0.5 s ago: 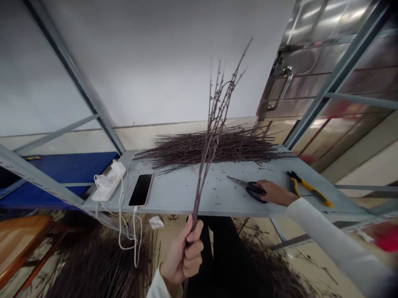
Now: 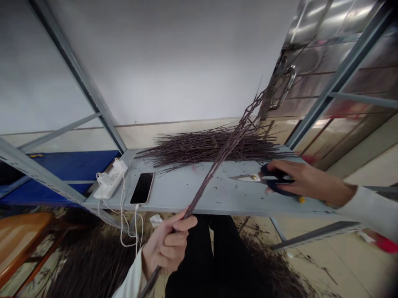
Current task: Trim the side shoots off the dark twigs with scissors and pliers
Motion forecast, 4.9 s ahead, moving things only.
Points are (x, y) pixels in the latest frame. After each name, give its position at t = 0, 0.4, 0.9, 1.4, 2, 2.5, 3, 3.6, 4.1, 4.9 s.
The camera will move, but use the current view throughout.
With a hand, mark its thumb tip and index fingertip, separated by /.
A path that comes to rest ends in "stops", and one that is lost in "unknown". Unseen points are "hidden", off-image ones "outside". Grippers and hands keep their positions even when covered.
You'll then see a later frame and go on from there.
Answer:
dark branching twig bunch: (211, 174) (212, 177) (214, 179) (218, 183) (218, 184) (218, 184) (218, 185) (217, 180) (211, 171) (220, 171)
dark blue-handled scissors: (264, 178) (248, 185) (250, 182) (252, 183) (254, 188) (251, 189) (251, 192) (258, 186) (245, 190) (238, 192)
left hand: (186, 212)/(172, 229) (189, 207)/(175, 221) (190, 208)/(179, 228) (195, 209)/(184, 234) (195, 211)/(183, 237) (194, 211)/(184, 241) (194, 214)/(182, 246) (194, 213)/(182, 245) (198, 212)/(194, 235) (198, 220)/(197, 242)
right hand: (266, 184)/(266, 175) (250, 193)/(245, 174) (253, 189)/(246, 175) (267, 185)/(259, 178) (263, 198)/(261, 181) (253, 199)/(254, 182) (257, 201)/(257, 186) (271, 192)/(269, 184) unknown

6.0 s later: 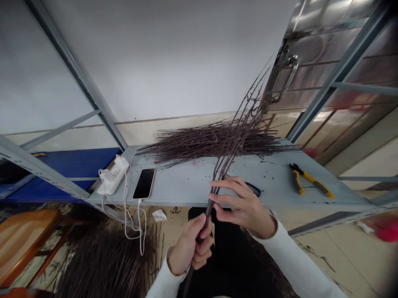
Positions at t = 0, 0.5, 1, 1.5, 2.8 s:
dark branching twig bunch: (221, 172) (215, 170) (215, 182) (223, 176) (216, 178)
left hand: (206, 211)/(203, 235) (199, 211)/(198, 234) (193, 217)/(193, 231) (208, 197)/(208, 198) (199, 199)/(197, 197)
right hand: (217, 201)/(209, 201) (228, 193)/(220, 184) (212, 187)/(209, 193) (207, 201)/(203, 203) (221, 175)/(218, 173)

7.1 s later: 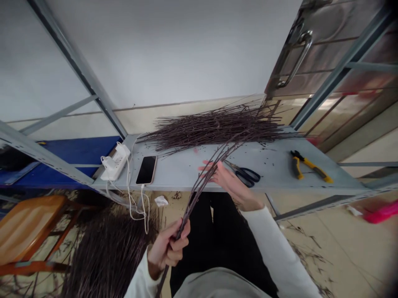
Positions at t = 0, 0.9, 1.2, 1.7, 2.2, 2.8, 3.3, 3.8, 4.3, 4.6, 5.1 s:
dark branching twig bunch: (202, 184) (227, 186) (227, 167) (216, 133) (214, 132) (221, 137) (219, 141) (212, 143) (209, 144) (201, 133) (202, 138)
dark blue-handled scissors: (241, 173) (241, 173) (241, 173) (239, 171) (240, 172) (253, 179) (243, 176) (243, 172) (243, 174) (239, 209) (240, 209)
left hand: (180, 219)/(179, 235) (184, 247)/(188, 252) (190, 235)/(198, 243) (196, 208)/(199, 215) (199, 200)/(201, 214) (201, 198)/(202, 213) (204, 193)/(201, 215) (205, 191)/(201, 212) (207, 192)/(206, 212) (209, 191)/(213, 200) (209, 189)/(215, 195)
right hand: (218, 163)/(203, 164) (218, 188)/(214, 193) (215, 168)/(212, 176) (240, 164)/(240, 163) (242, 176)/(245, 174) (256, 177)/(258, 171) (245, 175)/(244, 171) (249, 169)/(249, 171) (248, 175)/(247, 175) (229, 216)/(237, 209) (230, 214)/(230, 212)

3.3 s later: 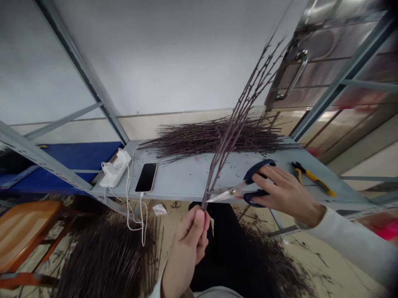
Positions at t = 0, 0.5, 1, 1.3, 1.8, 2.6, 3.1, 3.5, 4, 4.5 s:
dark branching twig bunch: (223, 153) (215, 155) (213, 156) (204, 144) (205, 148) (221, 138) (250, 145) (230, 143) (217, 156) (222, 157)
dark blue-handled scissors: (246, 188) (246, 184) (246, 186) (242, 223) (243, 224) (242, 233) (246, 217) (248, 207) (250, 196) (245, 194)
left hand: (207, 207)/(203, 230) (208, 205)/(203, 226) (210, 206)/(209, 226) (212, 205)/(216, 214) (211, 202)/(218, 207) (213, 197)/(216, 215) (212, 203)/(211, 220) (211, 201)/(213, 219) (214, 203)/(214, 227) (215, 204)/(216, 229)
right hand: (248, 188)/(247, 183) (252, 182)/(252, 183) (252, 188)/(250, 188) (232, 231)/(240, 223) (234, 229)/(234, 227) (233, 220)/(230, 251) unknown

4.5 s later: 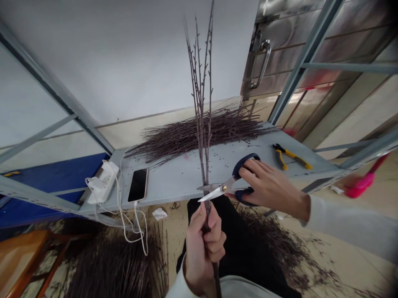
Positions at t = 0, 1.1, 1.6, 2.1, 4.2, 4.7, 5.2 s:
dark branching twig bunch: (204, 153) (201, 163) (211, 181) (211, 180) (235, 176) stops
dark blue-handled scissors: (233, 185) (237, 175) (237, 172) (221, 183) (268, 162) (258, 170) (256, 172)
left hand: (203, 200)/(209, 225) (200, 205)/(198, 226) (191, 224)/(194, 242) (184, 217)/(185, 216) (209, 187)/(207, 196) (213, 189)/(211, 199) (217, 192)/(214, 202)
right hand: (231, 187)/(236, 179) (239, 180)/(243, 174) (227, 169)/(223, 177) (208, 183)/(211, 187) (267, 170)/(260, 182) (258, 182)/(251, 180) (258, 185)/(243, 170)

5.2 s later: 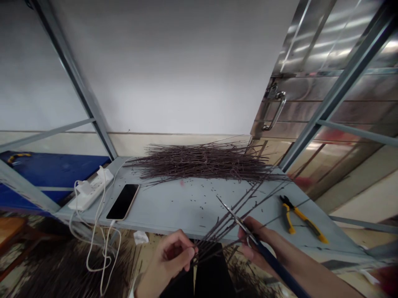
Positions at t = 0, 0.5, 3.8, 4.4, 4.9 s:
dark branching twig bunch: (221, 230) (220, 233) (217, 224) (213, 219) (213, 221)
left hand: (195, 248)/(191, 256) (196, 252)/(191, 261) (203, 204)/(208, 201) (202, 216)/(207, 205) (202, 222)/(210, 208)
right hand: (247, 254)/(235, 223) (240, 247)/(235, 233) unknown

